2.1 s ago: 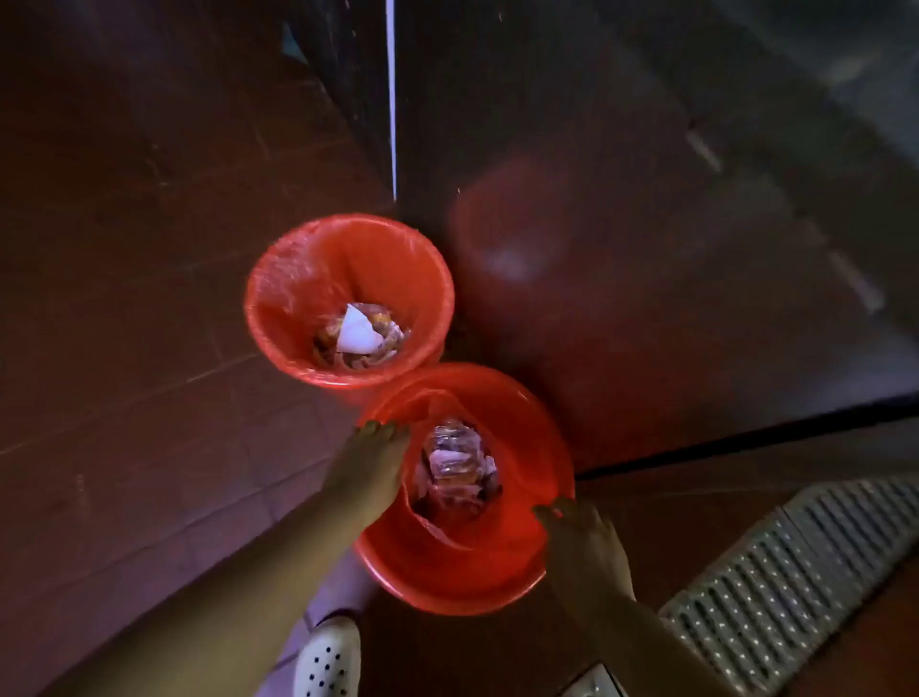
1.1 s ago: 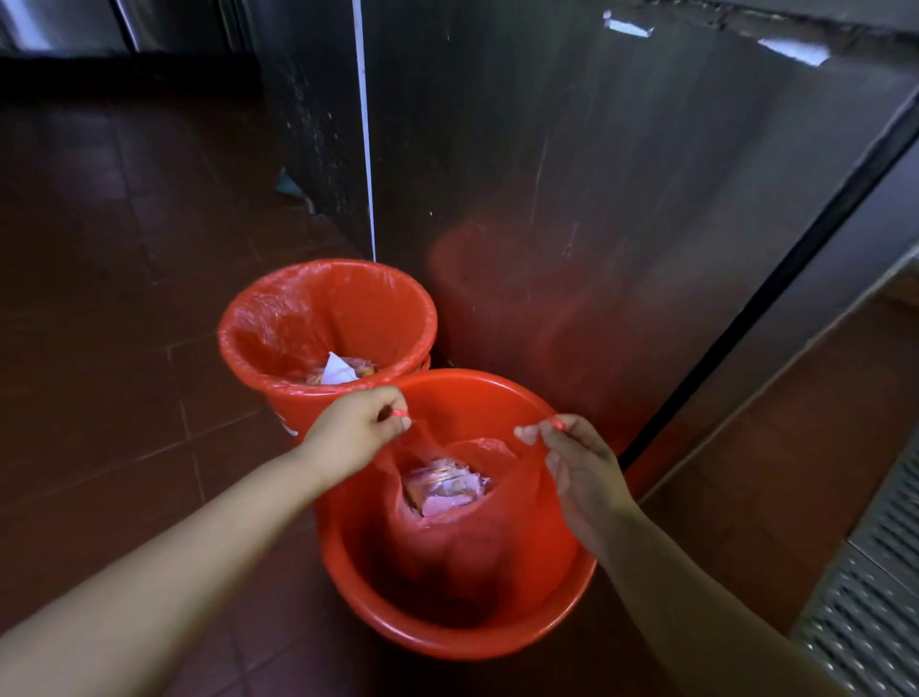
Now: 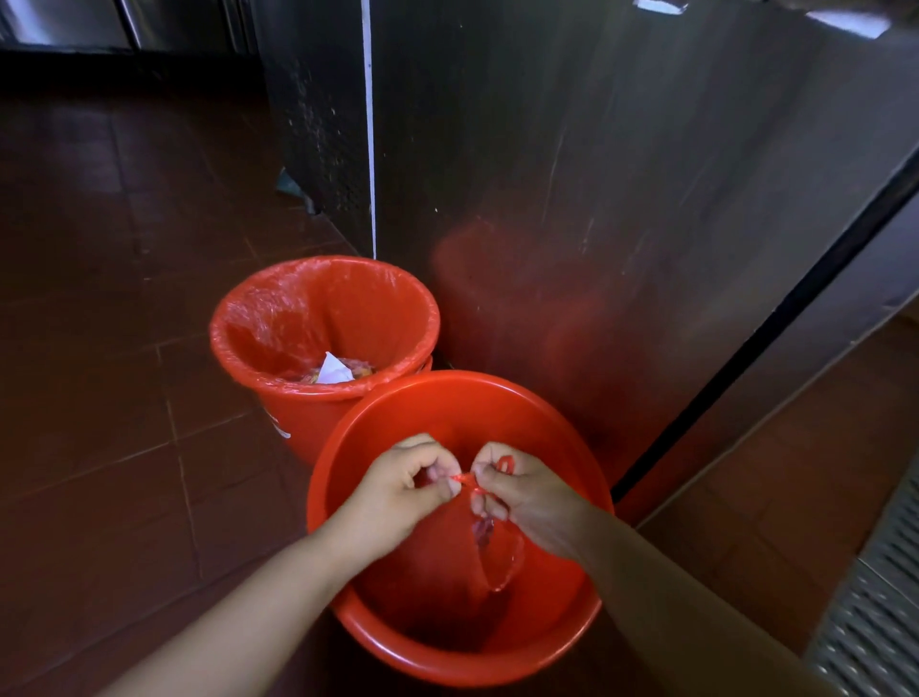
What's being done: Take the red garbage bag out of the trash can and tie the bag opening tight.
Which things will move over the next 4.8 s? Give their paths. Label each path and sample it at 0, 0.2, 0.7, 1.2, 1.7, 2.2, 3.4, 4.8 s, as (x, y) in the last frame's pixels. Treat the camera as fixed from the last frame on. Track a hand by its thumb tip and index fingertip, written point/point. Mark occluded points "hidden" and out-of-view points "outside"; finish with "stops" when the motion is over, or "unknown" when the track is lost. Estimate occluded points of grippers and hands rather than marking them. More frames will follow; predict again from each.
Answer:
red plastic garbage bag: (457, 553) (452, 564) (451, 562) (442, 564) (438, 522) (427, 555) (413, 567) (418, 573)
left hand: (458, 487)/(460, 487) (463, 518)/(467, 476) (466, 475)/(482, 511) (378, 465)/(390, 472) (353, 340)/(353, 356) (327, 428)/(341, 442) (325, 428)/(318, 427) (428, 490)/(428, 492)
right hand: (468, 473)/(470, 483) (467, 498)/(477, 491) (465, 497)/(491, 487) (500, 516)/(513, 520) (532, 376)/(550, 397) (532, 381)/(522, 418) (382, 505)/(392, 506) (432, 486)/(445, 470)

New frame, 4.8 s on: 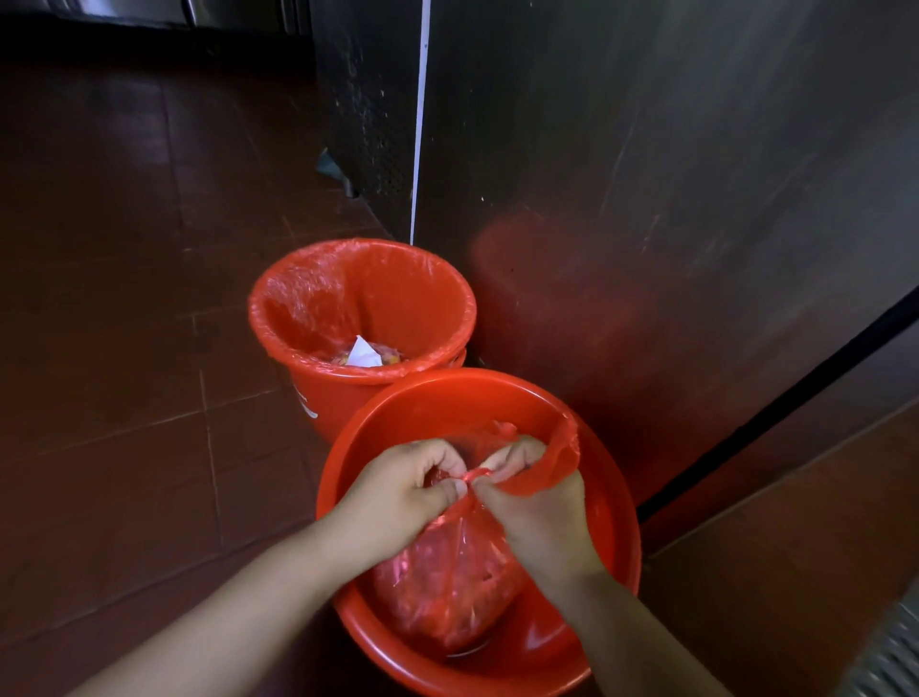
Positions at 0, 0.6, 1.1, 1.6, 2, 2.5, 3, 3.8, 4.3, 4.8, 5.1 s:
red plastic garbage bag: (451, 572) (460, 574) (459, 583) hidden outside outside outside stops
red plastic garbage bag: (362, 316) (362, 316) (362, 316) (362, 316) (362, 316) (362, 316) (316, 325) (73, 516) (117, 495) (124, 494) (108, 498)
red plastic trash bucket: (362, 326) (362, 326) (362, 326) (362, 326) (362, 326) (362, 326) (310, 344) (52, 528) (85, 508) (63, 524) (63, 524)
left hand: (462, 486)/(464, 488) (467, 489)/(463, 491) (403, 529)/(409, 525) (137, 394)/(124, 419) outside outside (104, 565)/(86, 533) (55, 605)/(45, 627) outside (5, 558)/outside outside
right hand: (467, 482)/(483, 468) (473, 490)/(483, 502) (487, 502)/(498, 515) (298, 317)/(298, 327) (190, 461)/(163, 458) (268, 398)/(251, 384) (285, 403)/(272, 376) (171, 641)/(146, 615) (245, 394)/(252, 384) (226, 422)/(246, 425) (235, 405)/(247, 388)

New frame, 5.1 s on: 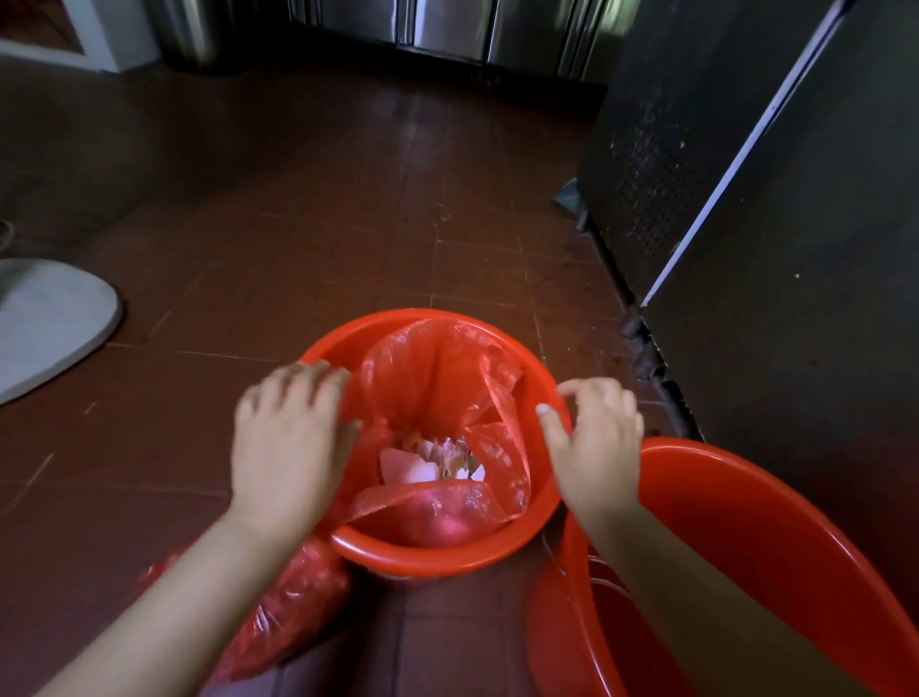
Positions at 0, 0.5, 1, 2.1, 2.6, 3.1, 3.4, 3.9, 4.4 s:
red plastic garbage bag: (435, 438) (421, 441) (411, 468) (436, 472) (440, 483) (450, 481) (441, 484) (448, 480) (425, 476)
left hand: (349, 424)/(332, 388) (328, 383)/(309, 391) (355, 326)/(368, 324) (454, 380)/(449, 394) (469, 375)/(483, 365) (466, 411)/(462, 407) (467, 424)/(475, 424) (474, 391)/(479, 393) (354, 335)/(365, 342)
right hand: (544, 403)/(554, 392) (506, 365)/(513, 375) (438, 356)/(462, 316) (463, 364)/(472, 370) (484, 363)/(460, 382) (475, 395)/(490, 384) (491, 424)/(495, 419) (478, 419)/(477, 418) (521, 383)/(525, 399)

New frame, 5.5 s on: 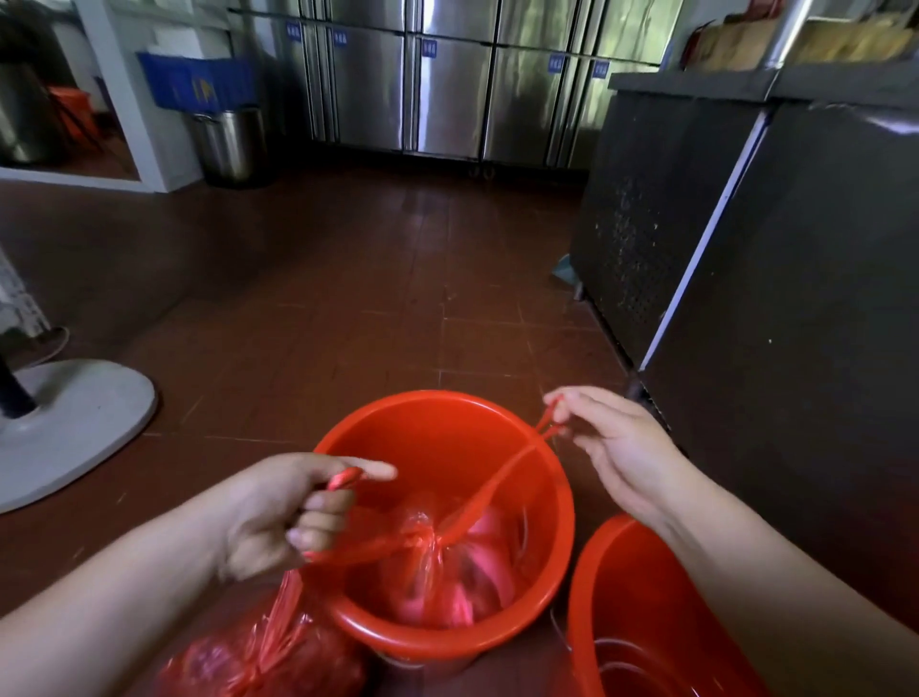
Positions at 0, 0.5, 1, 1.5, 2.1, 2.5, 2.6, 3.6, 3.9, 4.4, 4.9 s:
red plastic garbage bag: (438, 568) (433, 555) (417, 557) (412, 565) (411, 567) (422, 561) (425, 557) (428, 551) (427, 527) (407, 540) (412, 550)
left hand: (362, 485)/(397, 486) (429, 420)/(431, 424) unknown
right hand: (556, 395)/(555, 417) (464, 438)/(449, 443) (428, 476)/(396, 468) (409, 494)/(395, 494) (418, 513)/(435, 503) (424, 500)/(445, 489) (436, 490)/(457, 481) (456, 469)/(464, 467) (448, 418)/(455, 423) (455, 459)/(456, 464) (466, 479)/(458, 480)

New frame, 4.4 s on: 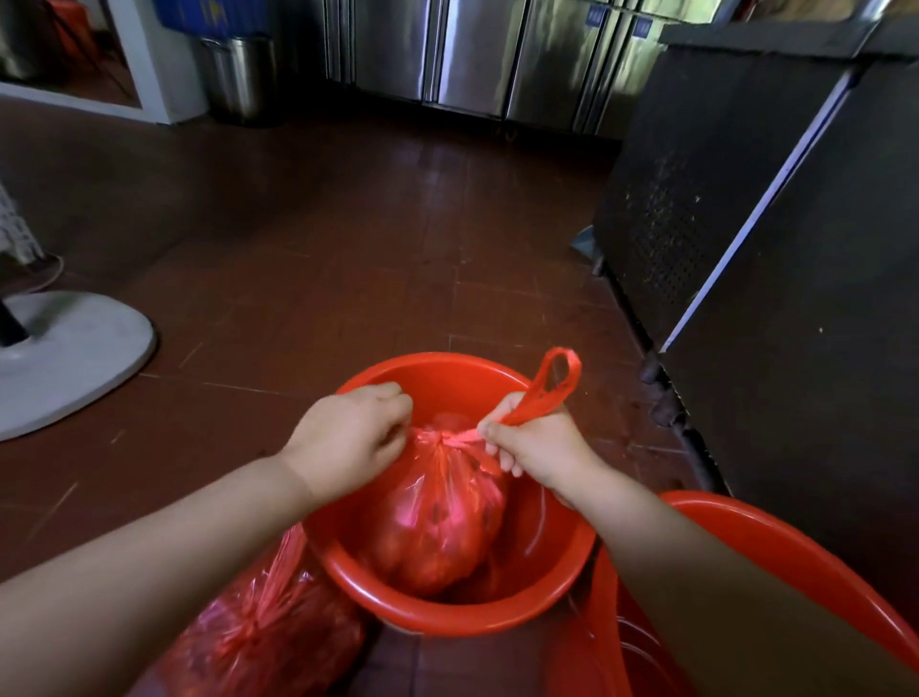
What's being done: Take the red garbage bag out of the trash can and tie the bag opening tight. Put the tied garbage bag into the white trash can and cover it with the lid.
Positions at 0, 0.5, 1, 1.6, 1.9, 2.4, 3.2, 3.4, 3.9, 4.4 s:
red plastic garbage bag: (261, 629) (261, 629) (261, 629) (261, 629) (261, 629) (261, 629) (227, 633) (229, 608) hidden hidden
red plastic garbage bag: (428, 510) (431, 520) (389, 463) outside outside outside outside outside hidden hidden
left hand: (402, 425)/(397, 431) (385, 440)/(385, 441) (282, 272)/(276, 266) outside outside outside (30, 645)/(22, 669) outside unknown
right hand: (483, 428)/(486, 433) (492, 450)/(485, 451) (474, 269)/(474, 272) outside outside (186, 678)/(214, 675) (200, 581)/(227, 555) (164, 623)/(167, 622) unknown

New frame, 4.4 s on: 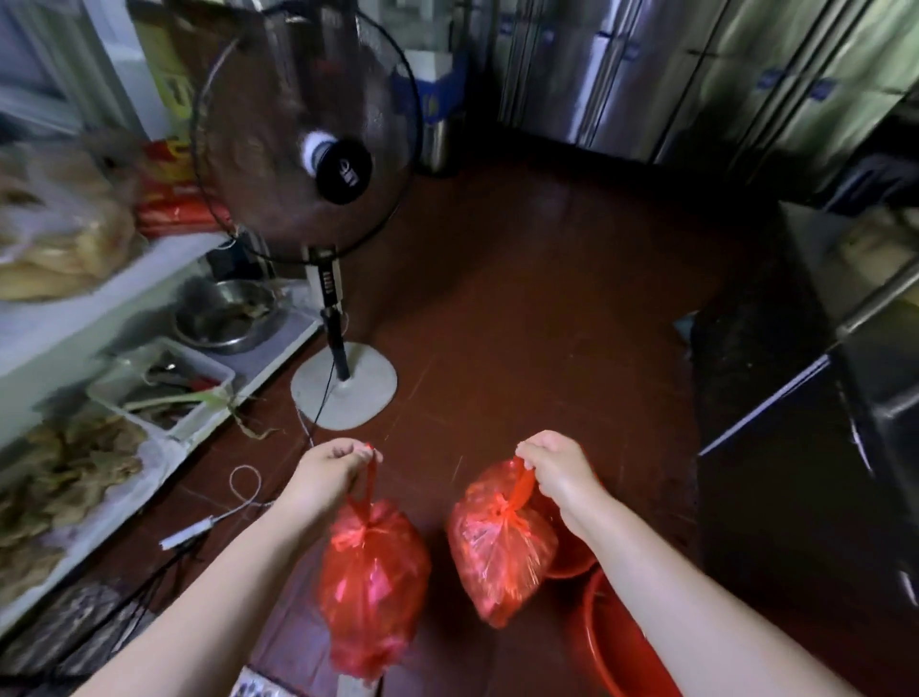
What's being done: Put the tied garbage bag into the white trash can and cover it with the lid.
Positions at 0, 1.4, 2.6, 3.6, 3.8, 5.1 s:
red plastic garbage bag: (501, 543) (583, 241) (487, 122) (386, 77) (359, 67) (210, 25)
red plastic garbage bag: (370, 586) (523, 197) (453, 99) (368, 58) (339, 52) (197, 3)
left hand: (367, 454)/(379, 466) (536, 170)/(542, 169) (446, 81)/(451, 78) (341, 41)/(346, 38) (315, 37)/(320, 34) outside
right hand: (519, 452)/(520, 457) (605, 184)/(603, 185) (492, 80)/(492, 78) (379, 36)/(378, 36) (355, 27)/(353, 24) outside

